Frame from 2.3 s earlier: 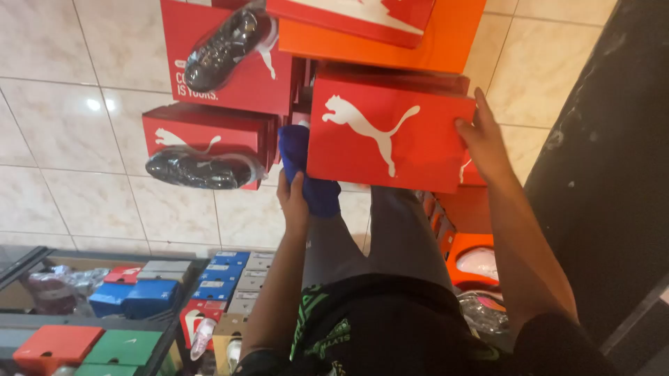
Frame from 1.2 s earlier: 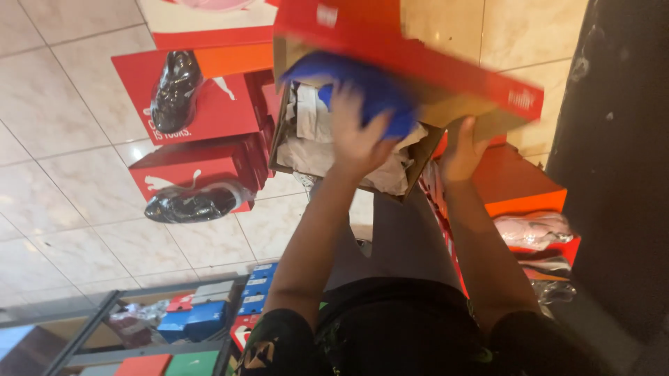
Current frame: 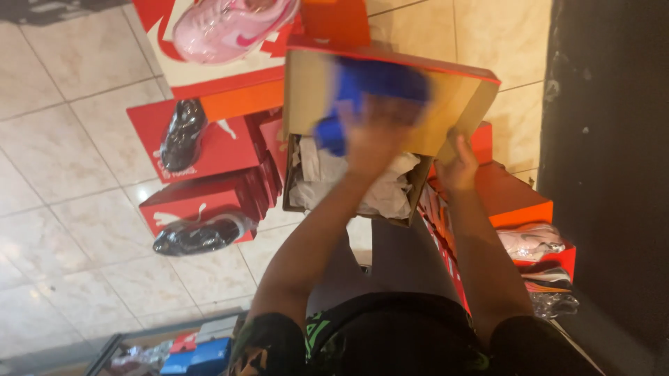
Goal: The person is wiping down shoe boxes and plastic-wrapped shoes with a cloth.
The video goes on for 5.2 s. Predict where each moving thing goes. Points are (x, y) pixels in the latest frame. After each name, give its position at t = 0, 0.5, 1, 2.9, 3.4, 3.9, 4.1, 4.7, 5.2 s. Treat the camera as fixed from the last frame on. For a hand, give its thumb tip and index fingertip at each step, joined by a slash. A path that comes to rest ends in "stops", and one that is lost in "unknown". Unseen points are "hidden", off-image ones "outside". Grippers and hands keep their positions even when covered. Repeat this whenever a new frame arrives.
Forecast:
blue cloth: (371, 96) (378, 94) (321, 95) (338, 92) (313, 87) (274, 84) (339, 86) (327, 120) (293, 272)
red Puma shoe box: (371, 136) (370, 131) (366, 141) (358, 136) (347, 129) (345, 128) (346, 130) (369, 124) (367, 165)
left hand: (413, 125)/(414, 103) (405, 125)/(415, 109) (364, 108)/(365, 87) (340, 111)/(354, 86) (344, 108)/(358, 88) (313, 102)/(306, 83) (379, 102)/(362, 77) (341, 167)/(348, 159) (283, 256)/(298, 248)
right hand: (472, 140)/(467, 127) (436, 153)/(459, 135) (459, 139)/(445, 118) (457, 136)/(434, 121) (422, 146)/(434, 125) (417, 144)/(431, 118) (448, 128)/(418, 113) (468, 123)/(454, 103) (438, 166)/(429, 132)

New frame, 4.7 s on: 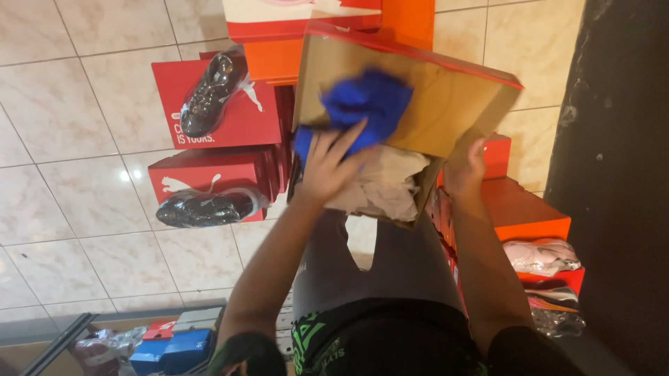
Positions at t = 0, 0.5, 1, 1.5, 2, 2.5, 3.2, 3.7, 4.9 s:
blue cloth: (358, 110) (293, 263) (294, 228) (384, 245) (457, 220) (446, 213) (445, 208) (398, 223) (456, 190)
red Puma shoe box: (387, 127) (384, 163) (372, 168) (515, 192) (526, 183) (515, 175) (519, 180) (530, 160) (527, 159)
left hand: (364, 157)/(371, 149) (286, 246)/(300, 240) (315, 198)/(307, 190) (443, 232)/(427, 217) (481, 195)/(469, 196) (458, 194)/(450, 196) (472, 189)/(458, 186) (402, 206)/(396, 203) (474, 172)/(466, 172)
right hand: (483, 137)/(471, 118) (454, 172)/(449, 138) (423, 164)/(435, 143) (582, 200)/(586, 176) (582, 184)/(584, 169) (578, 158)/(574, 152) (571, 183)/(585, 154) (521, 164)/(514, 146) (562, 147)/(581, 140)

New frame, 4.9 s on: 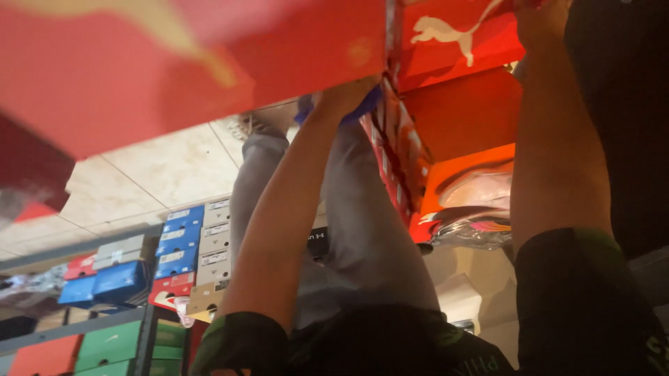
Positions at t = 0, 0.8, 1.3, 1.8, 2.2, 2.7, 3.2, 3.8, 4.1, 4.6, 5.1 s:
blue cloth: (353, 107) (372, 103) (346, 108) (170, 143) (145, 141) (147, 150) (109, 327) (77, 178) outside outside outside
red Puma shoe box: (460, 37) (458, 44) (454, 41) (387, 55) stops
red Puma shoe box: hidden hidden hidden hidden (138, 73) (146, 94) (134, 239) (44, 95) outside outside outside
left hand: (375, 76)/(368, 73) (392, 71)/(380, 78) (364, 80)/(353, 81) (157, 117)/(144, 113) (130, 109)/(101, 104) (120, 129)/(119, 117) (67, 309)/(75, 281) outside/(1, 116) outside outside outside
right hand: (517, 3)/outside (508, 34)/(536, 11) (500, 23)/outside (249, 52)/(247, 40) (212, 92)/(213, 76) (194, 90)/(219, 78) (196, 234)/(226, 197) (130, 154)/(159, 102) (115, 160)/(138, 67) outside outside

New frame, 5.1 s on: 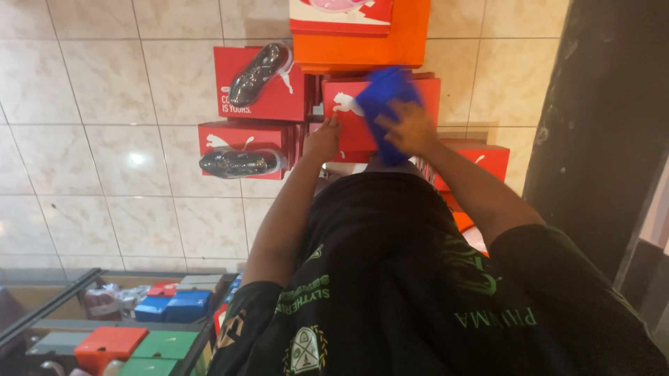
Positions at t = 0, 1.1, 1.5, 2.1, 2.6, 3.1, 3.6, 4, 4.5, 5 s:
blue cloth: (389, 110) (422, 108) (363, 108) (363, 108) (378, 109) (375, 121) (400, 119) (350, 118) (342, 118) (397, 120)
red Puma shoe box: (378, 115) (385, 117) (392, 115) (390, 116) (382, 123) (382, 128) (377, 130) (378, 135) (376, 137) (369, 129)
left hand: (338, 137)/(345, 124) (337, 142)/(343, 116) (343, 133)/(325, 111) (342, 134)/(325, 113) (340, 130)/(321, 113) (335, 131)/(321, 114) (327, 133)/(316, 118) (327, 135)/(316, 119) (330, 144)/(315, 119) (323, 131)/(310, 115)
right hand: (384, 134)/(377, 114) (397, 123)/(403, 94) (351, 128)/(352, 97) (348, 131)/(348, 100) (364, 125)/(369, 96) (363, 104)/(370, 94) (378, 114)/(379, 98) (333, 120)/(331, 98) (325, 122)/(323, 99) (372, 118)/(373, 99)

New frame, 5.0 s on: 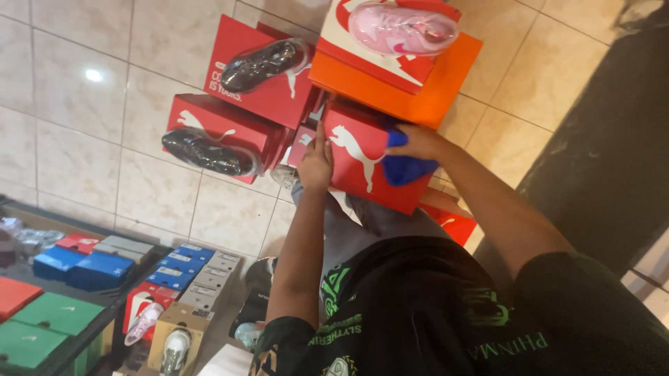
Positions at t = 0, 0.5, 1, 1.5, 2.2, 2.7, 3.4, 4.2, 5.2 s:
blue cloth: (405, 160) (395, 154) (345, 135) (394, 145) (401, 140) (447, 149) (433, 147) (360, 121) (443, 148)
red Puma shoe box: (374, 157) (375, 156) (378, 164) (382, 150) (406, 147) (404, 147) (409, 147) (394, 136) (392, 134)
left hand: (329, 143)/(321, 123) (329, 142)/(321, 122) (329, 146)/(325, 122) (331, 137)/(323, 119) (351, 128)/(346, 109) (356, 128)/(351, 111) (358, 128)/(353, 109) (335, 115)/(332, 101) (346, 120)/(341, 104)
right hand: (382, 151)/(388, 130) (378, 149)/(386, 126) (327, 128)/(332, 102) (368, 144)/(380, 114) (373, 143)/(381, 117) (420, 147)/(434, 124) (408, 152)/(424, 124) (339, 137)/(347, 108) (450, 139)/(476, 131)

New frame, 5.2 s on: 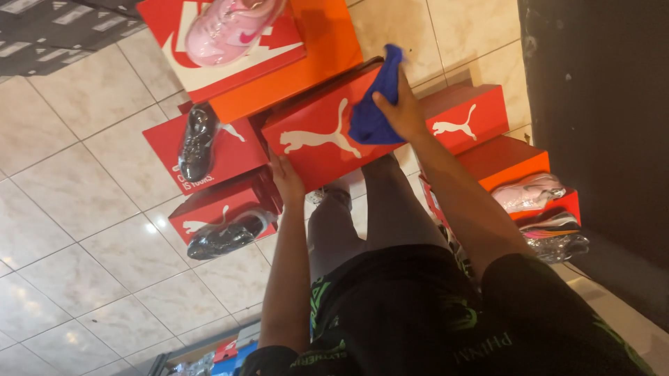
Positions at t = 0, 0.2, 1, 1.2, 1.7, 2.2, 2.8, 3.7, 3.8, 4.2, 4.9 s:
blue cloth: (376, 107) (385, 115) (393, 140) (382, 100) (381, 123) (291, 140) (293, 143) (290, 151) (300, 170) (284, 149) (303, 156)
red Puma shoe box: (329, 131) (331, 129) (333, 132) (336, 134) (332, 132) (331, 129) (352, 123) (354, 122) (351, 119) (350, 127) (329, 149)
left hand: (282, 156)/(270, 146) (283, 151)/(264, 148) (282, 150)/(268, 150) (283, 150)/(266, 147) (281, 149)/(266, 146) (308, 160)/(291, 140) (309, 137)/(274, 125) (285, 146)/(280, 130) (296, 165)/(288, 147) (318, 149)/(305, 135) (272, 179)/(262, 169)
right hand: (374, 96)/(392, 65) (377, 107)/(386, 83) (385, 123)/(390, 109) (376, 87)/(378, 79) (385, 137)/(382, 115) (330, 124)/(318, 111) (345, 116)/(343, 86) (345, 113)/(346, 83) (345, 113)/(346, 83) (340, 124)/(337, 93) (316, 188)/(292, 172)

